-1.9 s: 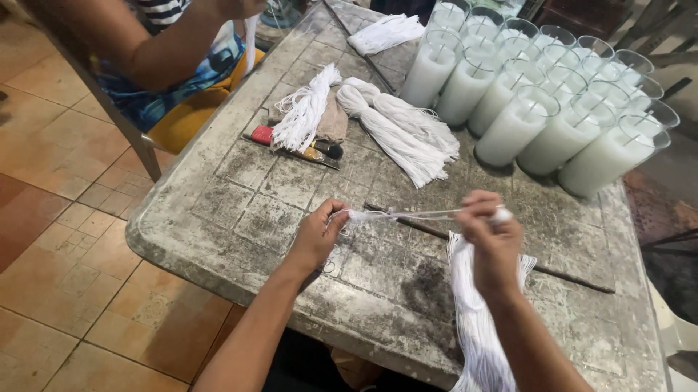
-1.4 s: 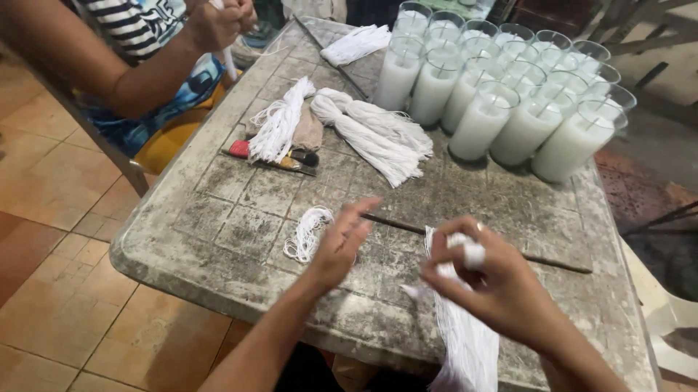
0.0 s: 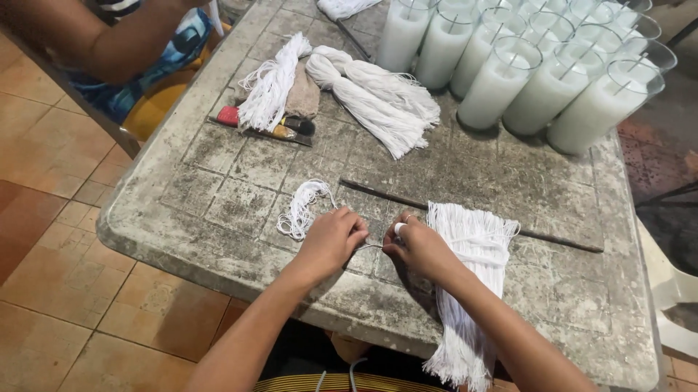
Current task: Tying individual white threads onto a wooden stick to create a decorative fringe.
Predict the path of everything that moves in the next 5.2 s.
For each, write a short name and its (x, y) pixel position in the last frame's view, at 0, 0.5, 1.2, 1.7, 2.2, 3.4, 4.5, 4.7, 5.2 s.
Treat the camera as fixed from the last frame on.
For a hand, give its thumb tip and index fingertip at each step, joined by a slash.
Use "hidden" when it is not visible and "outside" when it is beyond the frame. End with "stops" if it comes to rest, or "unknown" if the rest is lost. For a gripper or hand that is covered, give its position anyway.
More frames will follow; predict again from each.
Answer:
long bundle of white threads: (449, 241) (449, 240) (449, 242) (447, 291) (496, 258) (434, 269) (428, 270) (425, 277) (423, 275)
single white thread: (373, 245) (377, 247) (373, 249) (383, 227) (395, 199) (362, 237) (403, 236) (402, 246) (394, 233)
left hand: (367, 241)/(360, 239) (372, 258)/(364, 251) (362, 258)/(351, 254) (366, 228)/(381, 206) (302, 197)/(309, 202) (394, 238)/(397, 226) (411, 236)/(410, 223) (407, 233)/(402, 229) (389, 224)/(391, 230)
right hand: (383, 250)/(391, 245) (385, 251)/(393, 245) (385, 253)/(392, 246) (373, 236)/(375, 230) (488, 200)/(497, 201) (404, 239)/(406, 233) (416, 225)/(415, 235) (413, 221)/(415, 231) (404, 232)/(408, 241)

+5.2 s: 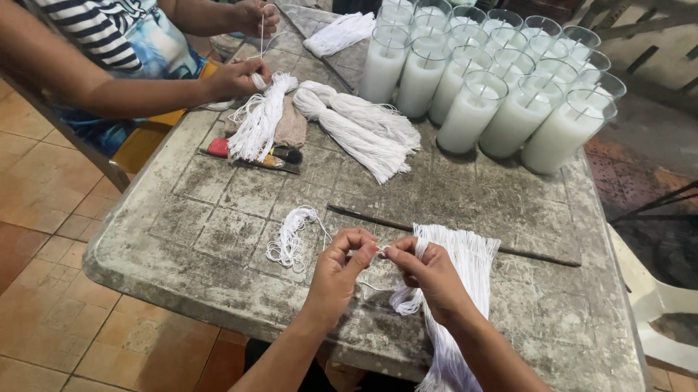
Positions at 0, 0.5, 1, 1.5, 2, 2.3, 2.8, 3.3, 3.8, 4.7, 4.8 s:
long bundle of white threads: (408, 294) (409, 294) (407, 278) (402, 286) (412, 272) (405, 280) (405, 273) (412, 265) (404, 281) (383, 255) (368, 253)
single white thread: (378, 255) (380, 253) (380, 258) (382, 282) hidden hidden hidden hidden hidden hidden hidden
left hand: (373, 246)/(375, 252) (367, 242)/(375, 246) (380, 258)/(375, 261) (370, 252)/(370, 247) (390, 276)/(387, 279) (403, 276)/(398, 261) (376, 286)/(376, 296) (393, 282)/(397, 303) (389, 293)/(375, 307) (345, 272)/(337, 276) (347, 261)/(342, 271)
right hand: (388, 253)/(392, 261) (398, 261)/(406, 279) (385, 262)/(386, 223) (400, 264)/(406, 273) (439, 236)/(407, 227) (421, 259)/(385, 247) (440, 241)/(400, 230) (440, 236)/(406, 242) (435, 240)/(452, 286) (348, 275)/(347, 247) (340, 274)/(336, 255)

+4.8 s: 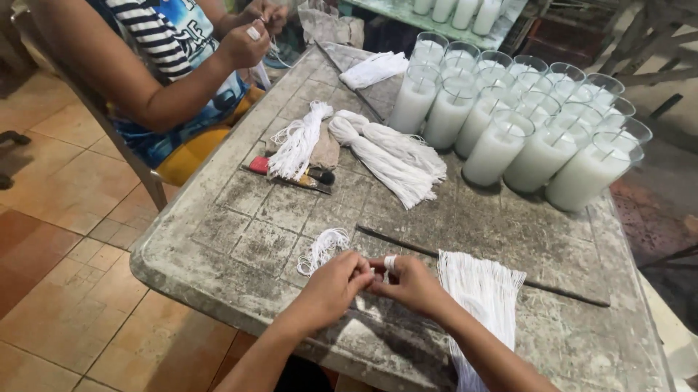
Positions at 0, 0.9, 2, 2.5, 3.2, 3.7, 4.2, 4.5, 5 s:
long bundle of white threads: (393, 272) (429, 320) (433, 289) (444, 291) (433, 272) (424, 277) (420, 281) (421, 280) (488, 270)
single white thread: (369, 278) (397, 323) (371, 293) (401, 272) (405, 270) (396, 293) (393, 287) (393, 286) (413, 231)
left hand: (372, 278)/(367, 287) (395, 251)/(421, 247) (337, 304)/(332, 302) (373, 293)/(388, 276) (400, 269)/(398, 277) (398, 277)/(393, 280) (390, 284)/(383, 287) (388, 282)/(384, 284) (328, 253)/(335, 242)
right hand: (365, 290)/(361, 271) (413, 271)/(418, 267) (402, 262)/(403, 259) (420, 254)/(421, 243) (403, 274)/(404, 262) (397, 271)/(398, 267) (399, 263)/(397, 262) (401, 264)/(399, 264) (493, 214)/(501, 219)

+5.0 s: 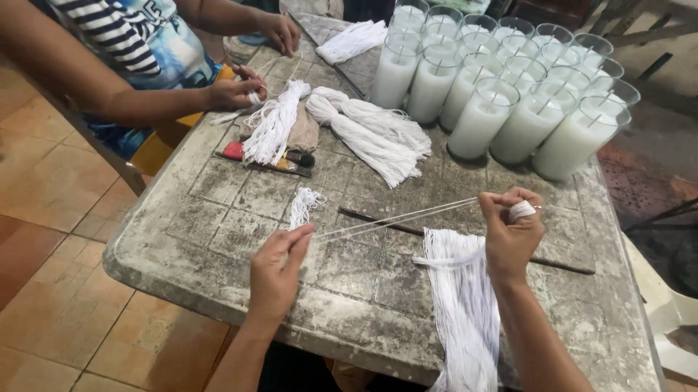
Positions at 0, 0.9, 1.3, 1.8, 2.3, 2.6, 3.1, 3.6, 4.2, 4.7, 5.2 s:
long bundle of white threads: (474, 254) (394, 250) (380, 304) (419, 318) (427, 320) (425, 328) (429, 329) (429, 329) (432, 311) (404, 297) (408, 303)
single white thread: (395, 219) (376, 280) (361, 268) (334, 278) (397, 255) (386, 306) (404, 291) (390, 255) (385, 263) hidden hidden
left hand: (308, 247)/(314, 236) (358, 252)/(350, 250) (370, 273)/(373, 277) (394, 273)/(390, 270) (403, 256)/(398, 264) (403, 266)/(405, 255) (398, 262)/(397, 261) (369, 252)/(372, 257) (375, 264)/(373, 263) (406, 273)/(395, 266) (399, 275)/(392, 262)
right hand: (478, 196)/(486, 201) (356, 262)/(355, 251) (364, 273)/(363, 271) (403, 257)/(403, 253) (411, 261)/(412, 261) (405, 260)/(397, 258) (406, 249)/(414, 279) (407, 261)/(410, 273) (392, 262)/(394, 269) (411, 242)/(400, 249) (423, 235)/(402, 238)

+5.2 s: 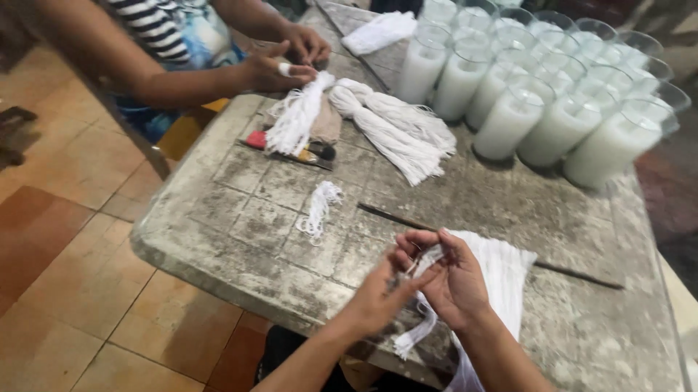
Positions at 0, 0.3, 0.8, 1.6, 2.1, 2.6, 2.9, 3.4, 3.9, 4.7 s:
long bundle of white threads: (424, 299) (464, 254) (415, 287) (457, 250) (484, 225) (493, 234) (495, 240) (497, 246) (499, 246) (511, 275)
small tangle of white threads: (318, 208) (331, 200) (361, 244) (317, 224) (325, 231) stops
single white thread: hidden hidden hidden hidden (435, 211) (419, 203) (411, 200) (409, 202) (433, 214) (421, 270)
left hand: (418, 271)/(411, 256) (345, 203)/(344, 197) (354, 237)/(364, 227) (315, 205)/(320, 200) (362, 230)/(377, 211) (296, 206)/(307, 186) (277, 196)/(286, 174) (280, 186)/(287, 166) (376, 187)/(387, 172) (401, 248)/(392, 252)
right hand: (444, 231)/(422, 233) (592, 232)/(586, 262) (386, 235)/(382, 236) (427, 233)/(434, 231) (503, 193)/(510, 194) (540, 191)/(540, 194) (541, 197)/(538, 193) (550, 202)/(547, 199) (532, 202)/(532, 201) (511, 263)/(510, 259)

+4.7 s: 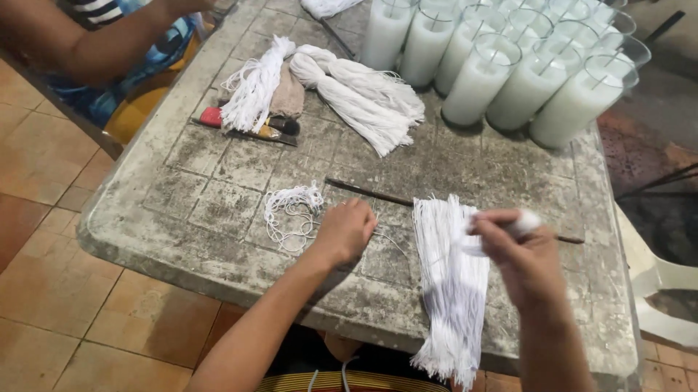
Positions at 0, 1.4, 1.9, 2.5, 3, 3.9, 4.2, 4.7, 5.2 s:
long bundle of white threads: (480, 242) (479, 229) (465, 240) (414, 218) (412, 239) (412, 242) (413, 244) (409, 249) (405, 253)
single white thread: (395, 244) (408, 202) (370, 200) (363, 225) (350, 224) (393, 221) (396, 223) (391, 225) (377, 243)
left hand: (375, 224)/(367, 228) (304, 206)/(313, 195) (300, 188)/(300, 188) (360, 232)/(359, 230) (378, 226)/(378, 219) (389, 217)/(385, 219) (394, 224)/(396, 218) (394, 231)/(389, 229) (368, 228)/(363, 212)
right hand: (480, 229)/(478, 226) (529, 185)/(524, 183) (462, 226)/(461, 220) (370, 219)/(373, 216) (390, 227)/(390, 227) (393, 223)/(397, 223) (399, 226)/(399, 229) (403, 219)/(394, 230) (393, 224)/(389, 235)

